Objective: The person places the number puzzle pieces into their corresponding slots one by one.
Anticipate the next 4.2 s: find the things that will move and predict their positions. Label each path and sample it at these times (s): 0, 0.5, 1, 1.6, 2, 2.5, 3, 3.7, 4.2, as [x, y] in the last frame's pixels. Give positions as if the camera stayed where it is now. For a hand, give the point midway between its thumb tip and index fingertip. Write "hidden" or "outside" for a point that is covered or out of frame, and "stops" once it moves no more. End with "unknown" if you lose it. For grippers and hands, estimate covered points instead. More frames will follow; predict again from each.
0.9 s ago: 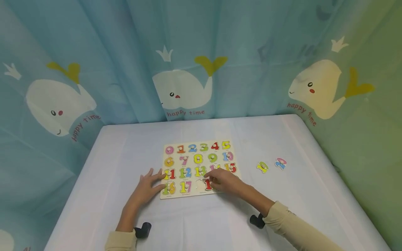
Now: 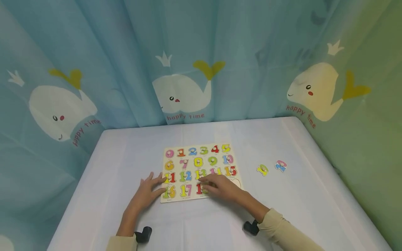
yellow and green number 19 puzzle piece: [263, 170] [263, 170] [263, 170] [259, 169] [222, 185] [217, 187] stops
blue and pink number 20 puzzle piece: [281, 166] [281, 166] [281, 166] [281, 166] [281, 166] [281, 166] [278, 164] [233, 184] [234, 186]
right hand: [203, 185] [244, 163] [270, 159] [256, 168] [222, 183] [217, 185] [276, 163] [231, 183] [239, 189]

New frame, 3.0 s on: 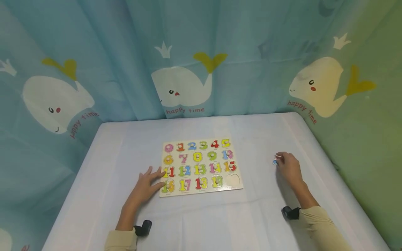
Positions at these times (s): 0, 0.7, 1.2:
blue and pink number 20 puzzle piece: [278, 160] [232, 179] [233, 181]
right hand: [276, 158] [230, 178] [238, 184]

